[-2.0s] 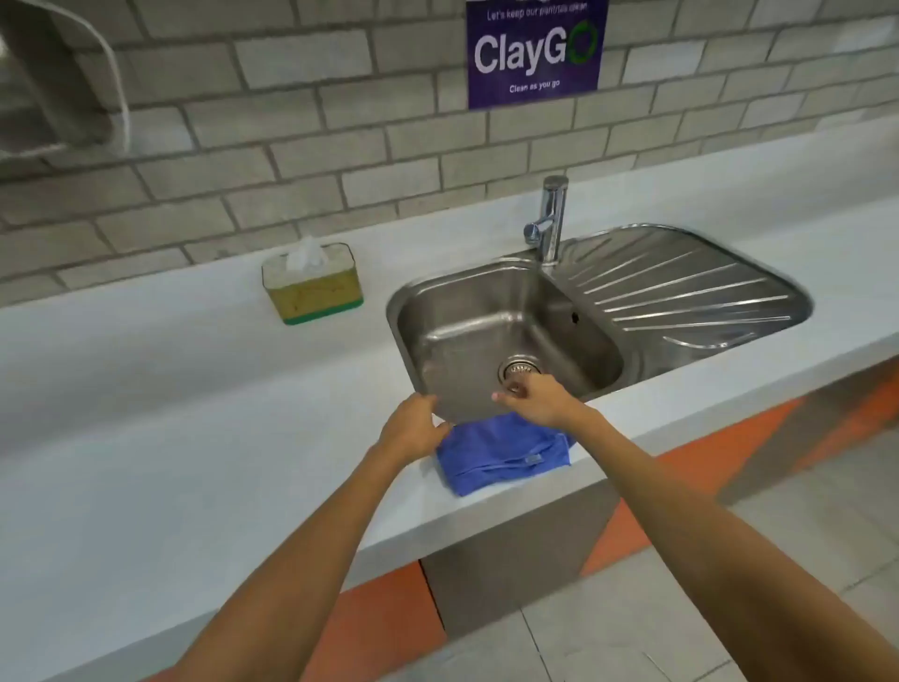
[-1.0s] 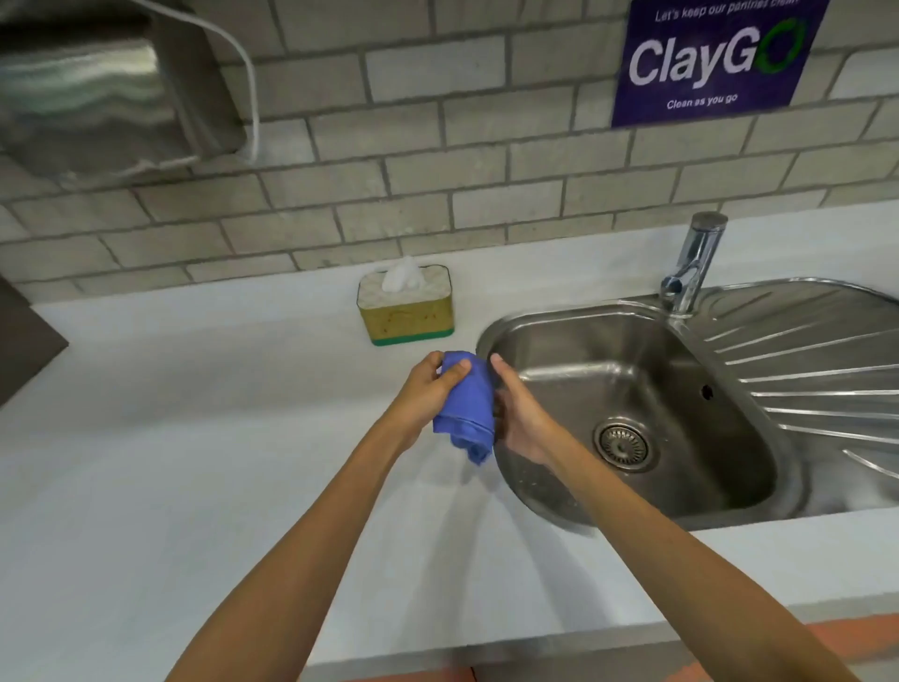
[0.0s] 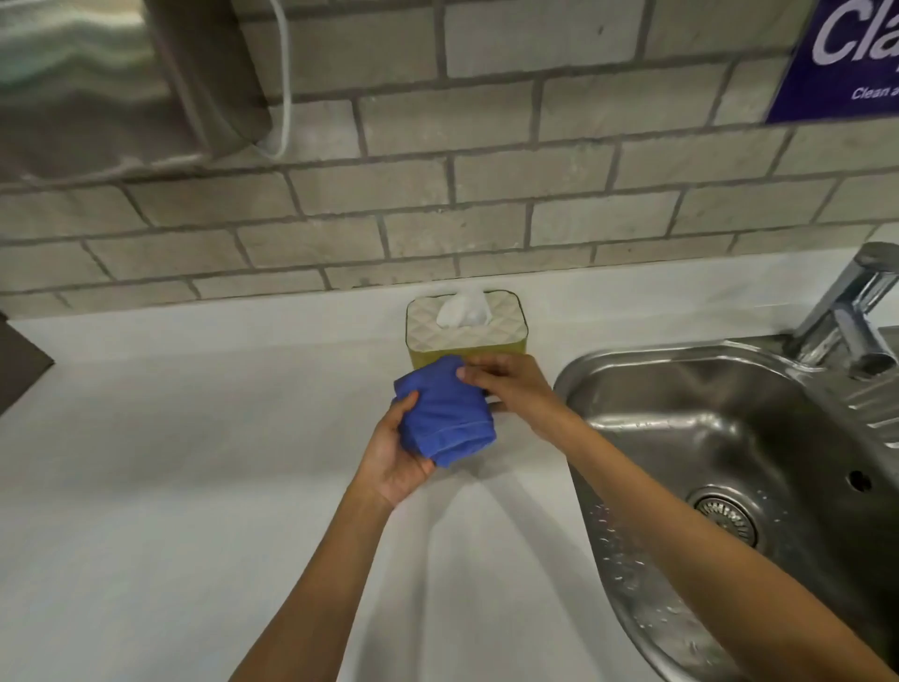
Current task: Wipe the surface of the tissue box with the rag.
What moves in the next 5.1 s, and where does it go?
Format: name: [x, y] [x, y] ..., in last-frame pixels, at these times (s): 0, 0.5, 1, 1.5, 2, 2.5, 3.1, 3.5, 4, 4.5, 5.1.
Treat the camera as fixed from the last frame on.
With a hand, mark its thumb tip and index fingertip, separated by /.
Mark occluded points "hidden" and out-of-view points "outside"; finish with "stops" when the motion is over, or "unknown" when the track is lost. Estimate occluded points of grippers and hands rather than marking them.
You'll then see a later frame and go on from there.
blue rag: [445, 411] [385, 364] [388, 368] [380, 430] [383, 390] [379, 376] [429, 392] [416, 396] [419, 392] [441, 418] [457, 397]
yellow and green tissue box: [466, 335] [466, 335] [470, 369] [475, 436] [476, 415] [476, 413] [482, 412] [475, 414] [472, 413] [468, 409] [462, 405]
left hand: [424, 392]/[445, 390] [383, 351]/[381, 359] [402, 363]/[400, 371] [399, 386]/[389, 428] [424, 360]/[397, 400] [384, 362]/[397, 388] [454, 386]/[412, 354] [429, 402]/[398, 358] [444, 403]/[425, 364] [471, 428]/[455, 390] [493, 398]/[472, 374]
right hand: [458, 373]/[458, 371] [522, 339]/[522, 338] [522, 372]/[518, 364] [535, 408]/[551, 410] [534, 377]/[544, 357] [514, 378]/[512, 374] [511, 376]/[525, 360] [508, 379]/[524, 362] [503, 381]/[523, 362] [510, 376]/[530, 363] [505, 373]/[532, 361]

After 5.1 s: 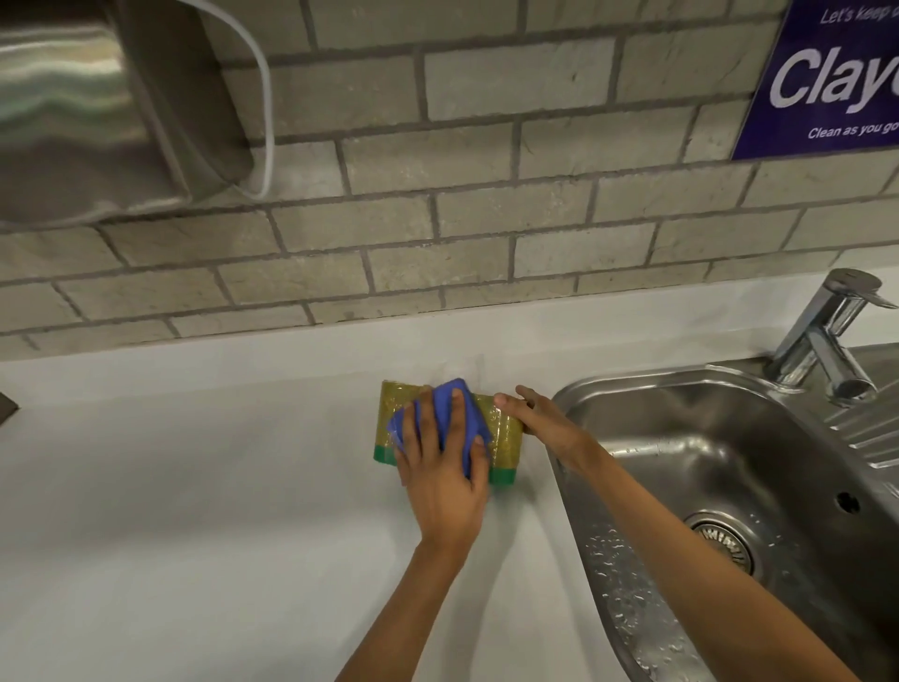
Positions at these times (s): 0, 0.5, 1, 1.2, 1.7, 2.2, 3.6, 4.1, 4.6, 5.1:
blue rag: [442, 423] [474, 462] [403, 420] [421, 425] [401, 450] [374, 447] [384, 464] [366, 451] [366, 431] [413, 434]
yellow and green tissue box: [448, 432] [447, 427] [455, 433] [451, 433] [433, 442] [436, 455] [461, 444] [453, 453] [457, 451] [476, 454]
left hand: [477, 423]/[456, 400] [504, 488]/[495, 438] [416, 418]/[383, 386] [444, 426]/[411, 396] [433, 432]/[377, 424] [401, 451]/[379, 436] [423, 451]/[395, 440] [399, 443]/[383, 432] [389, 411]/[377, 408] [433, 448]/[416, 408]
right hand: [488, 398]/[514, 386] [485, 397]/[514, 387] [483, 406]/[514, 388] [480, 407]/[517, 387] [451, 429]/[499, 382] [455, 494]/[481, 419] [520, 425]/[515, 419] [496, 499]/[524, 406] [492, 459]/[502, 404] [517, 409]/[500, 433]

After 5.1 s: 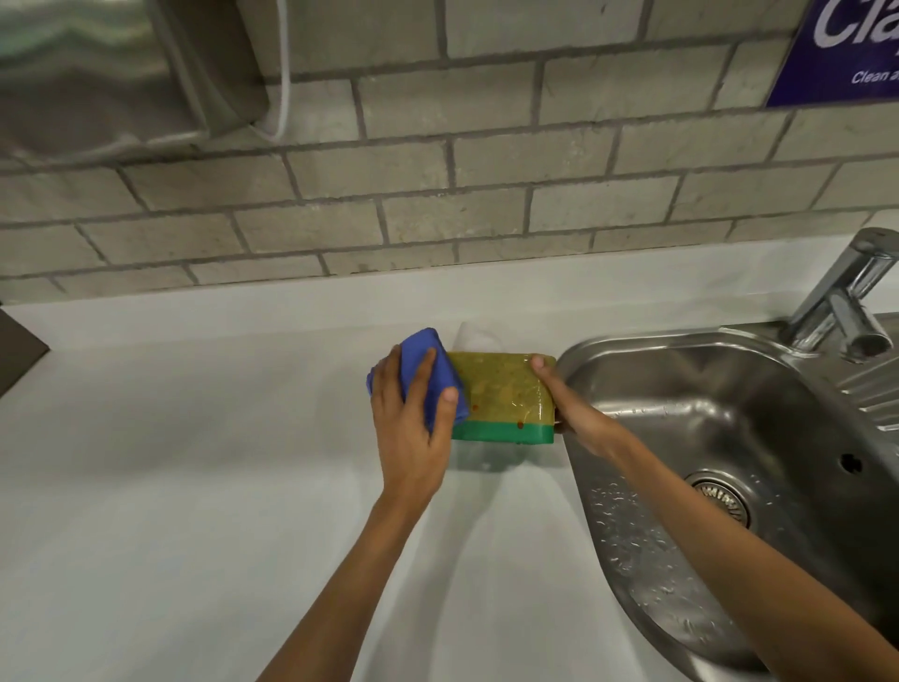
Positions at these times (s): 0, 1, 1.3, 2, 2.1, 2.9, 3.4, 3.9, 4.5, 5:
blue rag: [426, 374] [427, 373] [418, 380] [438, 375] [468, 380] [438, 380] [500, 403] [449, 400] [418, 354] [401, 456]
yellow and green tissue box: [486, 397] [479, 387] [472, 388] [481, 386] [472, 384] [479, 379] [475, 375] [481, 379] [484, 381] [480, 413]
left hand: [446, 387]/[429, 351] [460, 381]/[442, 342] [436, 393]/[419, 358] [458, 378]/[450, 350] [485, 387]/[479, 356] [473, 382]/[445, 347] [523, 441]/[550, 399] [487, 418]/[472, 380] [422, 350]/[393, 329] [394, 412]/[405, 415]
right hand: [528, 356]/[510, 380] [511, 356]/[509, 369] [511, 359]/[512, 366] [525, 349]/[505, 376] [522, 347]/[504, 378] [513, 341]/[513, 368] [522, 337]/[527, 385] [523, 339]/[516, 371] [518, 350]/[524, 363] [530, 441]/[532, 366]

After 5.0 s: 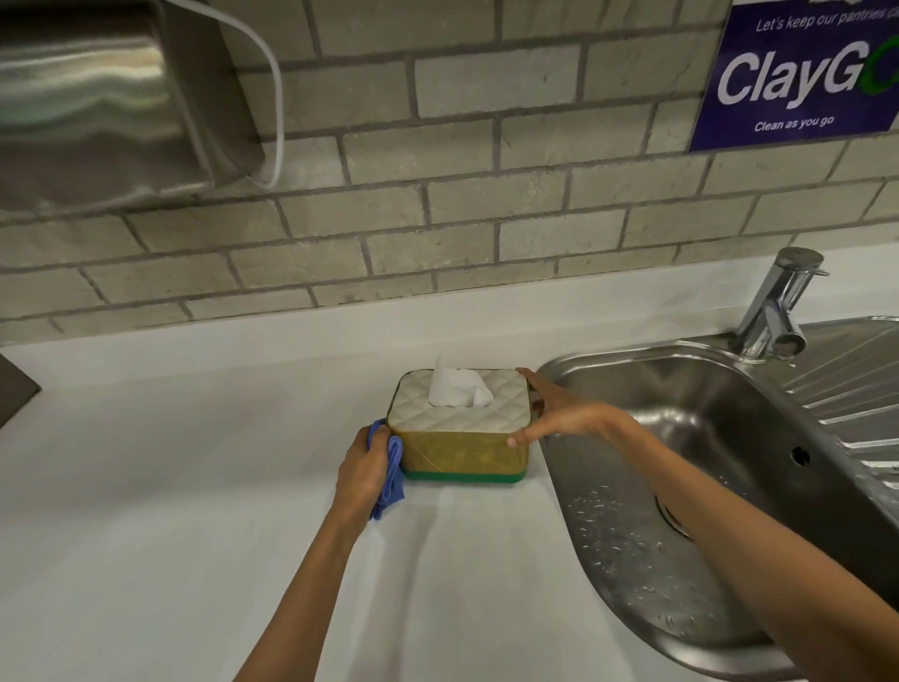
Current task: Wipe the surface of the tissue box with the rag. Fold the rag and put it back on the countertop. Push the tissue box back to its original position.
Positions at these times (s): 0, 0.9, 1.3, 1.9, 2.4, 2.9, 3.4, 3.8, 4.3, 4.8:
blue rag: [389, 470] [462, 542] [552, 570] outside outside outside outside outside hidden hidden
yellow and green tissue box: [461, 423] [463, 434] [463, 434] [463, 434] [463, 434] [463, 434] [461, 432] [445, 411] [434, 353] [434, 346]
left hand: [381, 425]/[391, 429] [439, 493]/[481, 505] [544, 543]/[573, 582] outside/[640, 671] outside/[602, 616] [514, 542]/[506, 536] [392, 432]/[371, 431] [389, 408]/[390, 409] [385, 347]/[389, 354] [389, 343]/[386, 346]
right hand: [507, 444]/[507, 379] [477, 556]/[481, 499] [554, 584]/[551, 557] [768, 661]/[771, 667] [773, 660]/[766, 606] [614, 532]/[611, 514] [506, 432]/[532, 422] [485, 411]/[493, 407] [469, 349]/[477, 344] [467, 342]/[483, 337]

